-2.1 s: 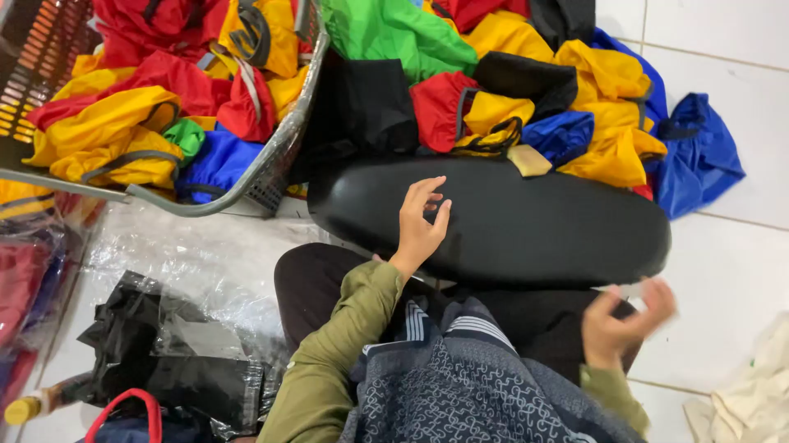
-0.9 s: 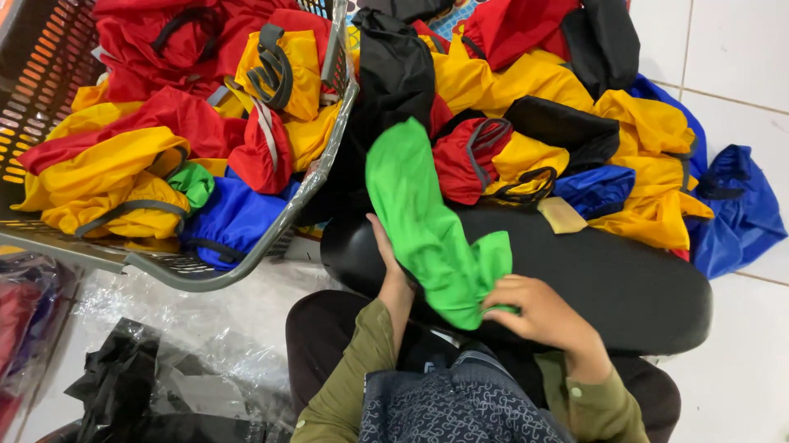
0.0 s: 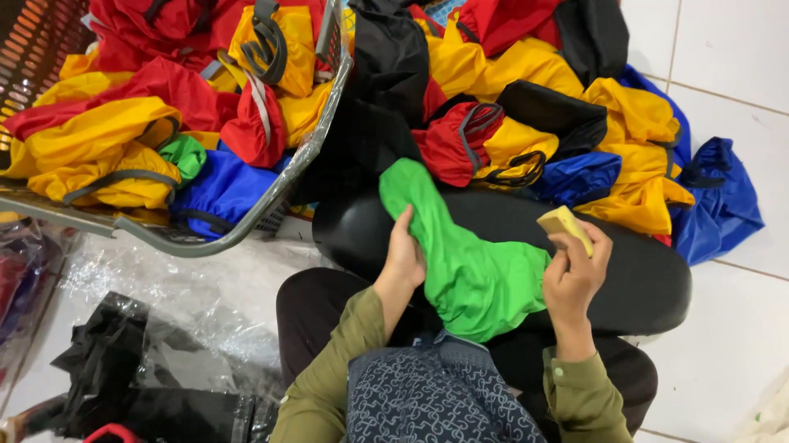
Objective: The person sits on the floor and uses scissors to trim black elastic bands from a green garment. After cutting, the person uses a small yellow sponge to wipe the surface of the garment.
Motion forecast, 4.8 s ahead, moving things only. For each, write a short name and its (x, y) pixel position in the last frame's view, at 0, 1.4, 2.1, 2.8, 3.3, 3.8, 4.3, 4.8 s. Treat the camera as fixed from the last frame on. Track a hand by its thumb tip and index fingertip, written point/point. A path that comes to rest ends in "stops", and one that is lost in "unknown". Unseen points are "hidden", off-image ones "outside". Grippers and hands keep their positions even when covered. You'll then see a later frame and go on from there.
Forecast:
green garment with black elastic trim: (466, 265) (492, 218) (488, 264) (488, 264) (488, 264) (458, 264) (453, 259) (453, 259)
small yellow sponge: (566, 230) hidden hidden (649, 393) stops
black-handled scissors: hidden hidden hidden hidden hidden hidden (663, 430) (574, 261)
yellow garment with black trim: (515, 154) (515, 154) (531, 149) (546, 197) (538, 195) (538, 195) (538, 195) (575, 156)
left hand: (413, 203)/(436, 209) (487, 274)/(499, 261) (538, 197)/(551, 162) (490, 240)/(514, 228) (486, 269)/(488, 244) (465, 243)/(459, 226) (496, 244)/(503, 227) (550, 135)/(612, 106)
right hand: (568, 245)/(551, 237) (615, 313)/(624, 306) (615, 369)/(626, 348) (617, 439)/outside outside (646, 409)/(634, 408) outside/(645, 431) (565, 250)/(562, 255)

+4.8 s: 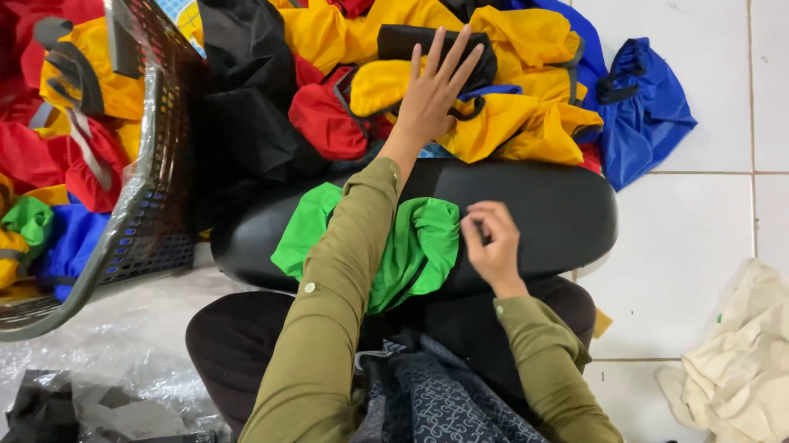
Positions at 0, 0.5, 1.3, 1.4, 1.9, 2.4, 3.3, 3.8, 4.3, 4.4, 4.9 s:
green garment with black elastic trim: (388, 244) (397, 236) (416, 228) (449, 227) (467, 239) (447, 250) (440, 243) (440, 239) (433, 240) (434, 240) (420, 277)
black-handled scissors: (478, 226) (477, 240) (519, 238) (575, 250) (426, 243) (477, 239) (513, 232) (482, 284) (414, 321) (427, 308) (444, 280)
yellow garment with black trim: (459, 113) (451, 177) stops
black garment: (432, 49) (434, 68) (458, 123) stops
yellow garment with gray trim: (394, 17) (383, 28) (390, 100) stops
left hand: (439, 94)/(483, 48) (413, 56)/(427, 40) (373, 252)/(369, 249) (359, 247)/(364, 248) (367, 226)/(377, 231) (366, 243)/(357, 259) (375, 246)/(372, 244) (365, 250)/(374, 249) (378, 278)/(374, 271) (376, 283)/(372, 275) (379, 298)/(380, 288)
right hand: (467, 218)/(466, 224) (480, 231)/(477, 231) (518, 234)/(515, 227) (566, 238)/(568, 239) (423, 248)/(418, 223) (457, 239)/(465, 253) (504, 222)/(491, 215) (470, 308)/(467, 238) (384, 308)/(416, 284) (406, 285)/(426, 274) (411, 294)/(426, 258)

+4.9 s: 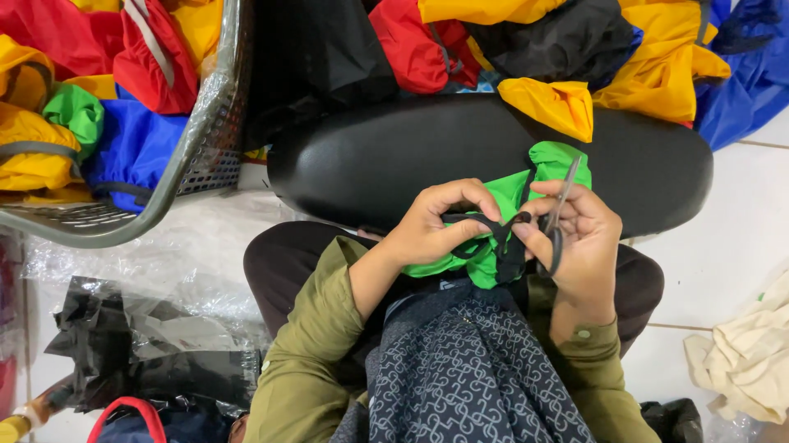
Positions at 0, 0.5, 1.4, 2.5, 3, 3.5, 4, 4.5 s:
green garment with black elastic trim: (508, 212) (526, 202) (531, 196) (541, 198) stops
black-handled scissors: (558, 215) (534, 270) (522, 253) (520, 249) (521, 247) (519, 246) (534, 250) (526, 250)
left hand: (493, 227)/(497, 216) (499, 219)/(507, 210) (501, 220)/(500, 215) (504, 216)/(508, 210) stops
right hand: (515, 227)/(537, 190) (496, 262)/(523, 237) (493, 271)/(509, 244) (495, 246)/(520, 236) (488, 244)/(513, 234) (487, 245)/(515, 237) (497, 252)/(526, 242) (495, 246)/(521, 235)

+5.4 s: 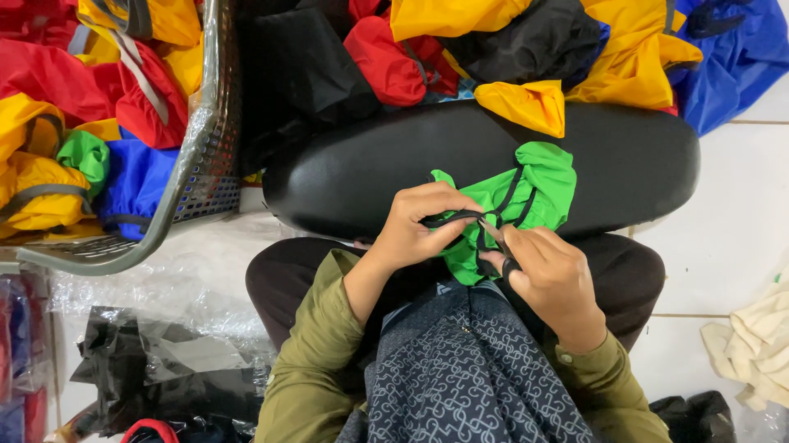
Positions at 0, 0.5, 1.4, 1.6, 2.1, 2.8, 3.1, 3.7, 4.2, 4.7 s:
green garment with black elastic trim: (508, 201) (508, 203) (470, 211) (463, 206) (467, 275) (464, 230) (466, 228) (478, 208) (500, 197) (494, 172)
black-handled scissors: (501, 246) (501, 250) (574, 223) (623, 221) (740, 334) (506, 205) (535, 200) (607, 189) (726, 176) (540, 221)
left hand: (475, 216)/(481, 210) (476, 219)/(480, 213) (413, 188)/(414, 180) (381, 173)/(375, 169) (295, 335)/(296, 318) (433, 172)/(451, 165) (425, 175)/(436, 167) (382, 159)/(384, 141) (376, 156)/(379, 146) (515, 215)/(530, 217)
right hand: (487, 247)/(501, 232) (471, 264)/(487, 244) (528, 233)/(546, 215) (574, 217)/(594, 209) (710, 340)/(728, 307) (477, 220)/(477, 187) (500, 210)/(507, 179) (560, 193)/(577, 177) (701, 170)/(708, 150) (508, 220)/(516, 188)

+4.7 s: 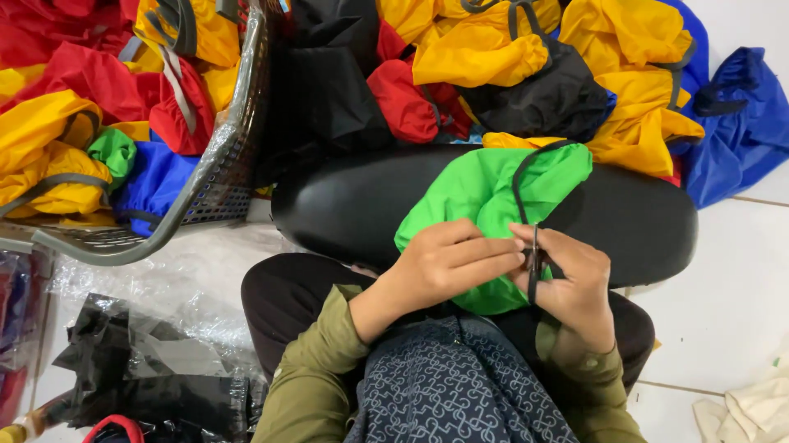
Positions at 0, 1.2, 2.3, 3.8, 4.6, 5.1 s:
green garment with black elastic trim: (493, 209) (490, 224) (456, 221) (460, 233) (479, 215) (494, 225)
black-handled scissors: (534, 262) (679, 239) (590, 261) (567, 242) (612, 260) (641, 282)
left hand: (507, 252)/(522, 256) (448, 213)/(461, 230) (492, 260)/(495, 264) (491, 262)/(504, 243) (404, 193)/(430, 206) (424, 192)/(445, 148)
right hand: (503, 257)/(514, 228) (642, 208)/(681, 204) (529, 253)/(567, 231) (522, 249)/(548, 222) (568, 277)/(588, 245) (599, 299)/(629, 262)

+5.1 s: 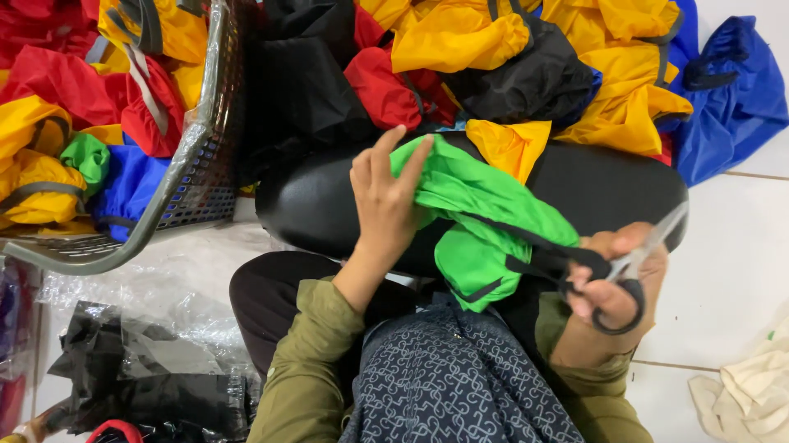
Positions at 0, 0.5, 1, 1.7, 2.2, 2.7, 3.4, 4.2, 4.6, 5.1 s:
green garment with black elastic trim: (481, 215) (495, 201) (487, 201) (484, 202) (502, 225) (495, 203) (488, 215) (491, 234) (494, 240) (478, 235)
black-handled scissors: (631, 268) (658, 181) (509, 197) (544, 214) (608, 217) (549, 237) (639, 224) (590, 222) (603, 200) (518, 271)
left hand: (410, 185)/(428, 139) (400, 167)/(415, 155) (418, 184)/(441, 173) (431, 198)/(453, 176) (423, 206)/(423, 221) (428, 181)/(429, 175) (382, 200)/(398, 193) (446, 220)/(415, 190) (467, 235)/(471, 228) (467, 248)/(476, 229)
right hand: (588, 287)/(618, 248) (627, 160)/(658, 160) (486, 183)/(493, 173) (502, 215)/(523, 190) (574, 214)/(595, 194) (505, 236)/(533, 196) (613, 230)/(612, 199) (580, 230)/(558, 202) (567, 195)/(589, 160) (474, 284)/(511, 227)

